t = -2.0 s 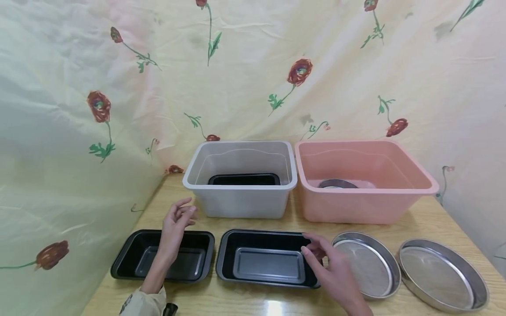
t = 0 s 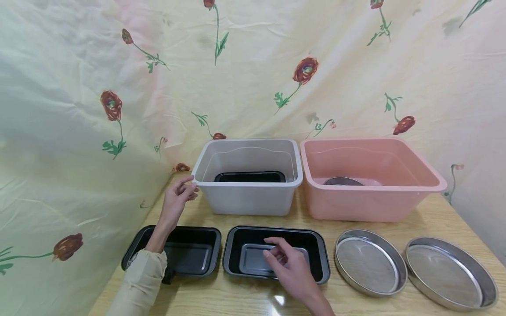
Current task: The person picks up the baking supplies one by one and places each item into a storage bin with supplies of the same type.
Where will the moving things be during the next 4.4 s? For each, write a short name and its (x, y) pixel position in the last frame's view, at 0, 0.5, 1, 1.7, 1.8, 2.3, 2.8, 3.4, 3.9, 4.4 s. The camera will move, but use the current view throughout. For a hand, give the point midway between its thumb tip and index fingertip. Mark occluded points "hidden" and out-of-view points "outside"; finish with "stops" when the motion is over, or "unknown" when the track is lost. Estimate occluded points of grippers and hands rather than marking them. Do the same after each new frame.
right hand: (271, 245) (268, 246) (262, 248) (253, 251) (250, 251) (238, 253) (229, 261) (224, 267) stops

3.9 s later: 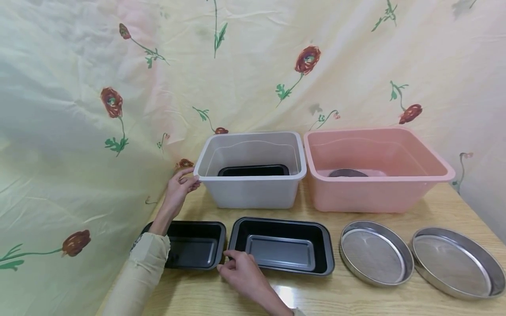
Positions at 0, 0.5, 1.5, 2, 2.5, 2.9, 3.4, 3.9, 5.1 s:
black rectangular loaf pan: (178, 245) (178, 245) (178, 245) (178, 245) (177, 245) (178, 245) (179, 243) (183, 241) (200, 226)
right hand: (228, 260) (227, 258) (227, 255) (227, 255) (227, 253) (228, 248) (228, 242) (232, 237) (249, 226)

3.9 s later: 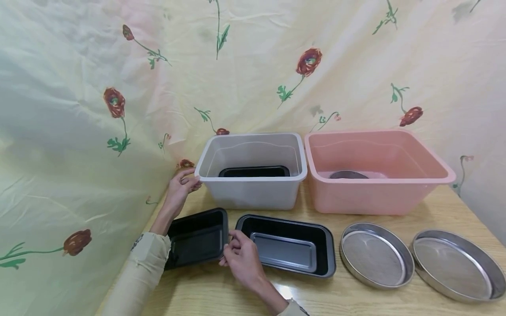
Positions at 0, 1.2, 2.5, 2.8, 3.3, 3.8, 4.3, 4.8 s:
black rectangular loaf pan: (184, 241) (201, 226) (221, 224) (227, 223) (232, 221) (238, 218) (242, 212) (248, 203)
right hand: (232, 238) (250, 227) (273, 227) (279, 227) (287, 228) (294, 225) (303, 221) (309, 214)

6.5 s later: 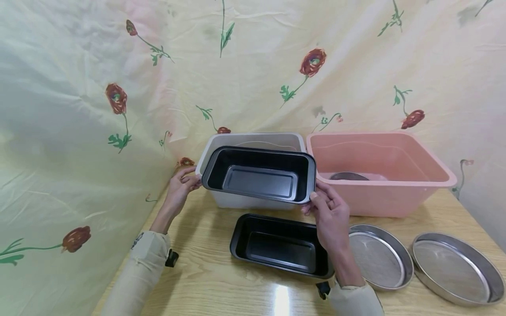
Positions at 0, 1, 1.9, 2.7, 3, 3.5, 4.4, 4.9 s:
black rectangular loaf pan: (259, 175) (260, 161) (260, 155) (258, 153) (257, 154) (254, 155) (258, 168) (258, 168)
right hand: (320, 183) (317, 171) (311, 160) (302, 155) (298, 154) (293, 153) (292, 154) (306, 165)

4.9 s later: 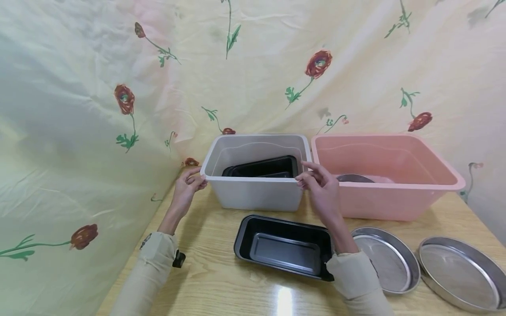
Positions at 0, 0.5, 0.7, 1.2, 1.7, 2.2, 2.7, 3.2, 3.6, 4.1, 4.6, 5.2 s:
right hand: (311, 167) (320, 179) (322, 184) (326, 199) (333, 216) (341, 223) (346, 233) (351, 244) (352, 252) (351, 262) (347, 264) (344, 263)

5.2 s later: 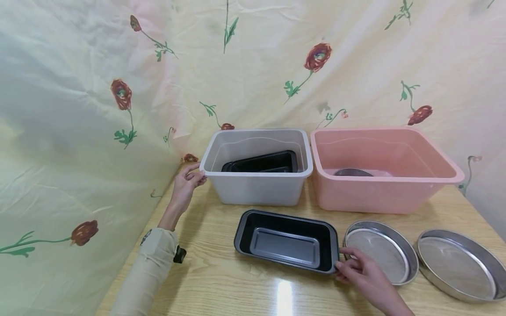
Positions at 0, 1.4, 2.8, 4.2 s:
black rectangular loaf pan: (286, 241) (288, 241) (295, 236) (292, 218)
right hand: (346, 259) (348, 253) (354, 244) (358, 227)

